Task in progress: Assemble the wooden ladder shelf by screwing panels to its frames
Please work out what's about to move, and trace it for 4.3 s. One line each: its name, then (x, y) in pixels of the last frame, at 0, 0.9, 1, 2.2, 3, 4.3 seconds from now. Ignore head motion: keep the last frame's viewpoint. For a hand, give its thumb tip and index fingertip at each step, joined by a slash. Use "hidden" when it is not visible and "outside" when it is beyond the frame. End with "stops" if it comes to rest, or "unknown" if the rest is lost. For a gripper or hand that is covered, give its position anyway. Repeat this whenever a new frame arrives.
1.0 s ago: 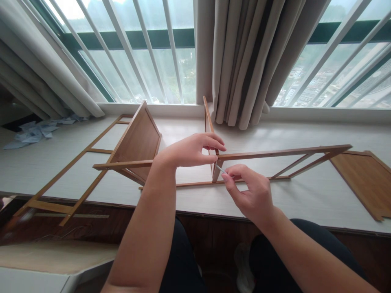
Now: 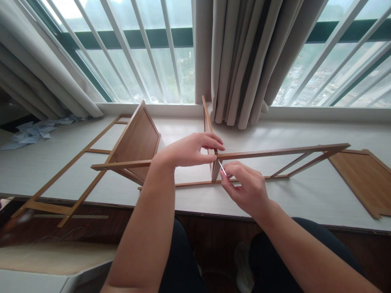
right hand: (224, 174)/(224, 182) (219, 176)/(222, 184) (219, 175)/(223, 185) (219, 180)/(220, 188) (227, 177)/(229, 183) (222, 176)/(224, 184)

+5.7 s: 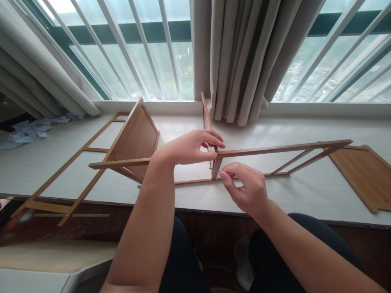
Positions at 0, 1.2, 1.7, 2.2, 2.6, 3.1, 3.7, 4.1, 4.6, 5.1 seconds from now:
silver L-shaped hex key: (216, 170) (221, 170) (223, 170) (232, 171) (225, 169) (222, 167) (220, 163) (220, 163) (220, 164) (220, 167)
left hand: (216, 156)/(227, 152) (217, 154)/(229, 148) (223, 145)/(225, 144) (211, 154)/(213, 167) (226, 166)/(219, 177) (224, 165)/(223, 172) (223, 161)/(223, 168) stops
right hand: (222, 173)/(222, 179) (226, 171)/(226, 175) (228, 171)/(228, 176) (234, 174)/(233, 178) (229, 179)/(223, 182) (225, 181)/(223, 175) (226, 178)/(219, 171) (225, 178)/(216, 171) (224, 179)/(217, 174) (224, 178)/(221, 175)

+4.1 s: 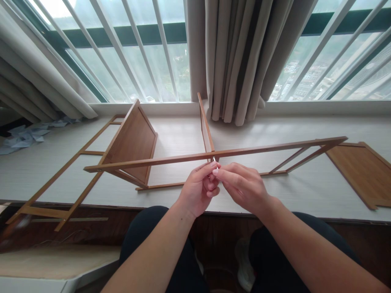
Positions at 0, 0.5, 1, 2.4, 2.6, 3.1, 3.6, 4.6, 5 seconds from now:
right hand: (222, 178)/(211, 172) (221, 179)/(213, 174) (220, 179)/(217, 176) (220, 177)/(225, 181) (220, 177)/(226, 182) (218, 178)/(225, 183) (219, 178)/(222, 172) (221, 178)/(212, 173) (221, 178)/(214, 174)

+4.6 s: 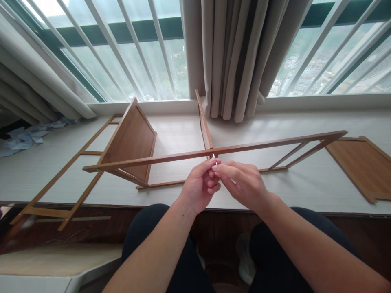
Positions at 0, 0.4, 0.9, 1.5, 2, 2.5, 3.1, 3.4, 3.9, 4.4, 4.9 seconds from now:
right hand: (219, 175)/(210, 170) (220, 175)/(212, 171) (220, 174)/(216, 171) (218, 174)/(221, 174) (217, 174)/(223, 176) (216, 173)/(223, 177) (216, 174)/(222, 178) (217, 175)/(223, 177) (219, 174)/(218, 166) (219, 177)/(208, 170) (219, 176)/(205, 172)

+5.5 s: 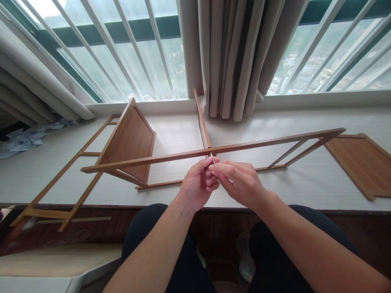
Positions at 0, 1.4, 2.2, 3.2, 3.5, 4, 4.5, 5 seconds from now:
right hand: (217, 174)/(208, 174) (217, 173)/(217, 172) (215, 172)/(220, 171) (213, 178)/(225, 183) (215, 175)/(219, 167) (219, 175)/(209, 169) (218, 175)/(205, 170) (218, 175)/(208, 171)

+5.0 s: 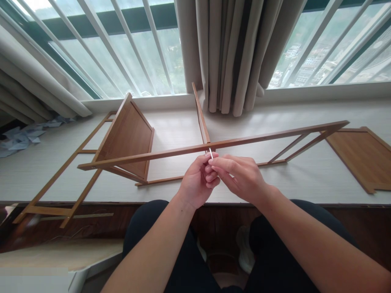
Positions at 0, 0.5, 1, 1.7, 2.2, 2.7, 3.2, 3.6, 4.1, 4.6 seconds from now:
right hand: (217, 170)/(206, 167) (217, 170)/(208, 166) (216, 170)/(210, 167) (216, 170)/(211, 168) (218, 170)/(211, 166) (217, 170)/(214, 169) (217, 170)/(216, 170) (217, 170)/(218, 171) stops

